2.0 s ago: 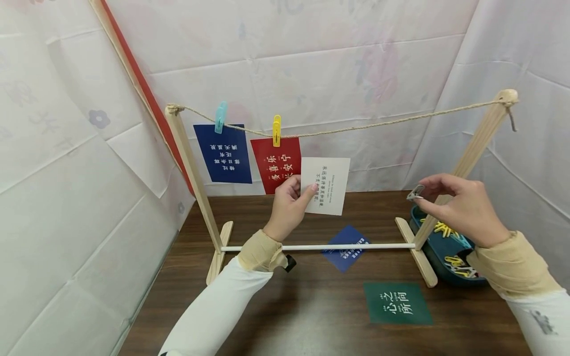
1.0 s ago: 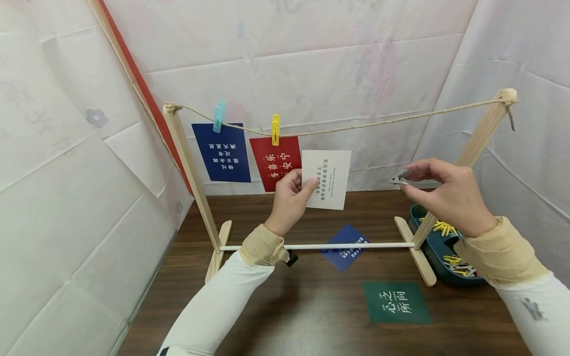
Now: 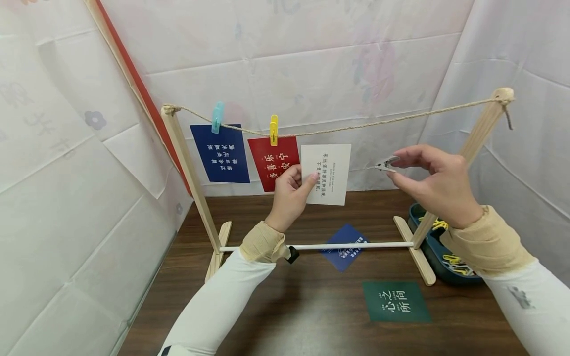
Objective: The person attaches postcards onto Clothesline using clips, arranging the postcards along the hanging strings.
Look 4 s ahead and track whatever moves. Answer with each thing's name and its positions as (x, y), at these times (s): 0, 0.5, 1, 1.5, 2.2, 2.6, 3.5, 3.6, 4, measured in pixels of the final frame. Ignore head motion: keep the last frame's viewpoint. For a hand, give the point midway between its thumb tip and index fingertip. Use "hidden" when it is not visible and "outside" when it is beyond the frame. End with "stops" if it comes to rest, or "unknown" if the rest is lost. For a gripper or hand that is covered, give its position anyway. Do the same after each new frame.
gray clothespin: (385, 164) (375, 158) (364, 151) (354, 143) (342, 135) (334, 132) (327, 129) stops
right hand: (387, 166) (375, 158) (364, 153) (356, 144) (342, 135) (335, 133) (321, 117) stops

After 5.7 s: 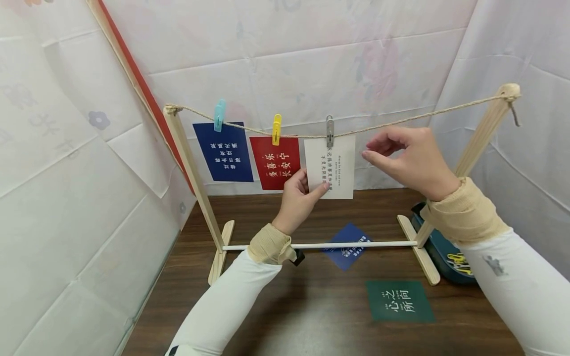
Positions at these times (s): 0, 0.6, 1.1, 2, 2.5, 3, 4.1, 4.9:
left hand: (319, 177) (319, 187) (317, 197) (315, 210) (320, 219) (324, 229) (333, 246) (340, 257)
right hand: (359, 152) (365, 170) (370, 181) (378, 198) (382, 204) (386, 211) (400, 223) (417, 226)

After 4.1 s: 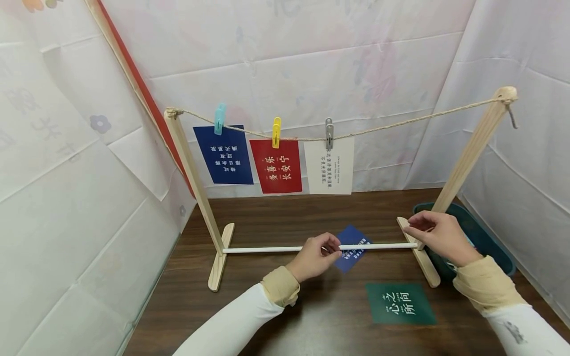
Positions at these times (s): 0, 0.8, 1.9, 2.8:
left hand: (333, 251) (341, 262) (345, 275) (343, 280)
right hand: (400, 227) (418, 231) (439, 239) (444, 239)

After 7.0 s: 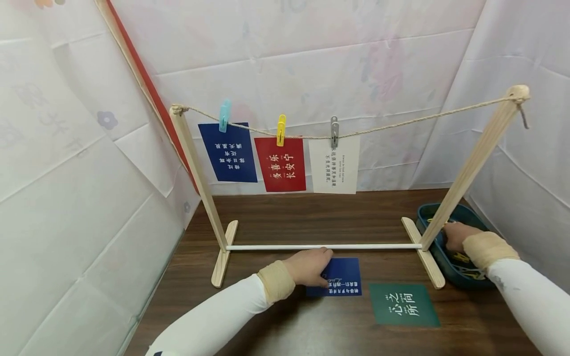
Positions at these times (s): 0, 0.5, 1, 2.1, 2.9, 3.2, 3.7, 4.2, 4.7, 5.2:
blue postcard with cursive script: (334, 277) (333, 276) (334, 278) (341, 265) (355, 246) (360, 239) (365, 233) (370, 230) (373, 223) (377, 214)
yellow clothespin: hidden hidden hidden (449, 226) (458, 216) (462, 213) (467, 210) (468, 209) (467, 207) (457, 204)
left hand: (322, 276) (324, 269) (324, 272) (328, 263) (340, 246) (343, 240) (345, 236) (349, 233) (354, 227) (358, 218)

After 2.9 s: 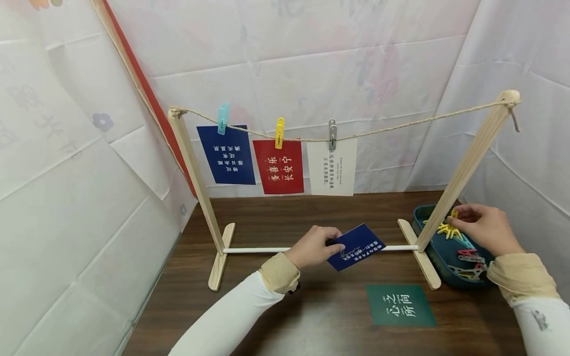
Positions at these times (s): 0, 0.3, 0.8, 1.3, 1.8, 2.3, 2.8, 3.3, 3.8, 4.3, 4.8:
blue postcard with cursive script: (353, 247) (357, 240) (363, 235) (367, 232) (370, 224) (374, 215) (379, 206) (383, 193) (386, 185) (386, 179) (387, 174)
yellow clothespin: (452, 218) (456, 214) (461, 211) (463, 210) (461, 208) (452, 206) (449, 202) (448, 198) (449, 191) (446, 180) (440, 165)
left hand: (337, 248) (341, 242) (343, 237) (347, 235) (352, 228) (355, 219) (359, 210) (364, 199) (366, 191) (368, 185) (368, 180)
right hand: (446, 217) (449, 214) (456, 210) (460, 207) (458, 206) (450, 203) (446, 201) (445, 199) (448, 194) (446, 182) (441, 167)

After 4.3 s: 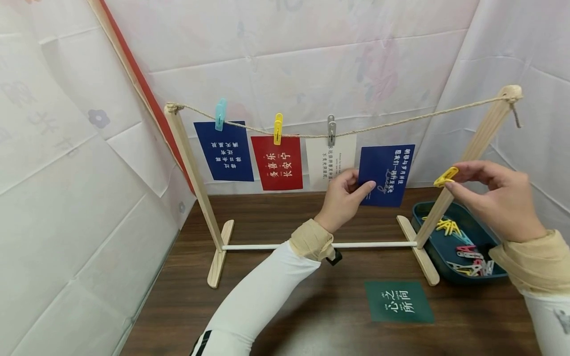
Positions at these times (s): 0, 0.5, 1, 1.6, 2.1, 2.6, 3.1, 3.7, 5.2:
blue postcard with cursive script: (386, 176) (387, 171) (386, 167) stops
yellow clothespin: (446, 177) (440, 161) (437, 146) (425, 134) (417, 125) (402, 123) (397, 120) (394, 120) (391, 124)
left hand: (367, 182) (368, 177) (367, 174) stops
right hand: (446, 178) (441, 163) (441, 146) (429, 135) (420, 127) (403, 125) (401, 113) (393, 107) (402, 104)

